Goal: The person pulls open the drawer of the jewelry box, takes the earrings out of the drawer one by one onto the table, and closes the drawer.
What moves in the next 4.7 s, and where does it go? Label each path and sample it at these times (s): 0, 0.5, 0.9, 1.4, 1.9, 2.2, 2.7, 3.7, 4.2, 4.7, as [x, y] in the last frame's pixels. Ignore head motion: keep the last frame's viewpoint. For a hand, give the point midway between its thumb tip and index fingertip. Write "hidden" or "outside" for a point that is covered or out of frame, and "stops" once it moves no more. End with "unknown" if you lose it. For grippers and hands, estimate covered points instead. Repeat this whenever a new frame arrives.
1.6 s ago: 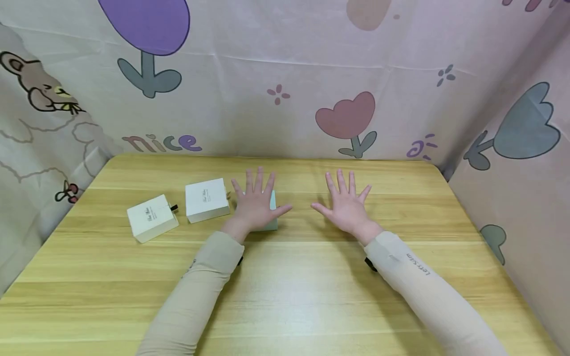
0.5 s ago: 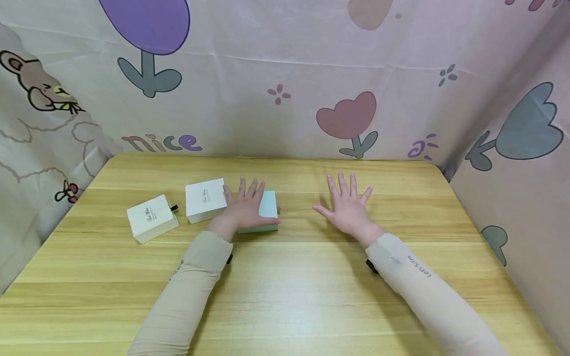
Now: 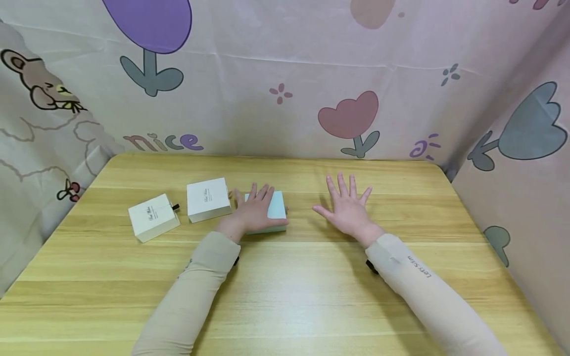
light blue jewelry box: [267, 212] [271, 212] [271, 212] [275, 212] [284, 210] [290, 210] [295, 210] stops
left hand: [274, 204] [279, 205] [268, 210] [271, 212] [281, 212] [286, 212] [290, 210] unknown

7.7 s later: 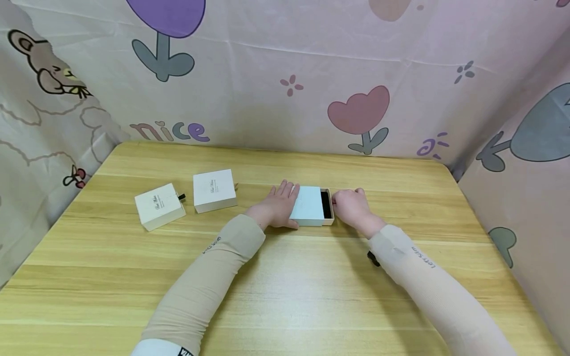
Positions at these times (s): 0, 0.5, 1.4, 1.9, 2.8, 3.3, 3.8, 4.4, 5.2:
small pearl earring: hidden [328, 202] [328, 202] [328, 202] [328, 202] [328, 202] hidden hidden [356, 184]
right hand: [335, 208] [339, 208] [340, 210] [344, 211] [345, 211] [334, 196] [327, 207] [331, 206] [353, 184]

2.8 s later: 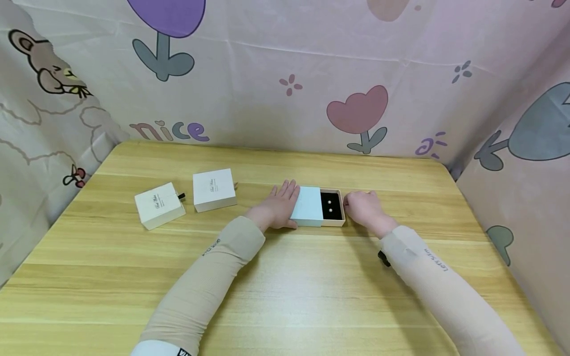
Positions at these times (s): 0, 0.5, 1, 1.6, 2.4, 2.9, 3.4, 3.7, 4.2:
small pearl earring: [330, 202] [330, 202] hidden hidden [355, 183] hidden hidden hidden [351, 183]
right hand: [344, 210] [333, 195] [326, 206] [330, 205] [352, 183] [359, 185] [356, 186] [357, 184] [361, 181]

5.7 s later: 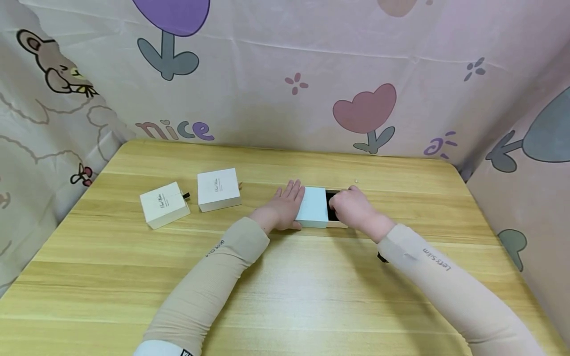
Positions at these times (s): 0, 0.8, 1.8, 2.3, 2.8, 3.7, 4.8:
small pearl earring: hidden [335, 207] [368, 184] hidden hidden hidden [365, 188]
right hand: [337, 212] [341, 206] [368, 186] [367, 187] [366, 188] [342, 204] [336, 207]

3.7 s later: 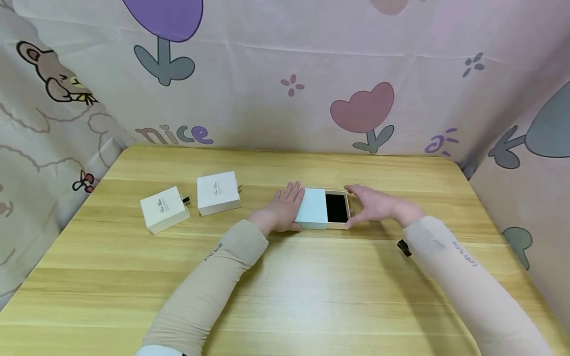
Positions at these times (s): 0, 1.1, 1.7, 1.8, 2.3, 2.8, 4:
right hand: [342, 204] [336, 208] [329, 207] [329, 207] [325, 207] [323, 207] [318, 207]

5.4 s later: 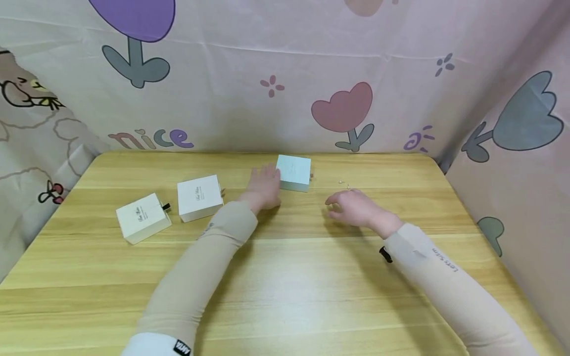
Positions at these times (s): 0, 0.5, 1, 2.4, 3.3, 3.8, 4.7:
white jewelry box with tan pull tab: [199, 198] [200, 195] [226, 197] [263, 205] [295, 212] stops
left hand: [272, 184] [211, 193] [239, 192] [249, 207] [280, 214] unknown
right hand: [322, 209] [322, 209] [323, 210] [321, 212] [307, 208] [307, 210] [315, 211]

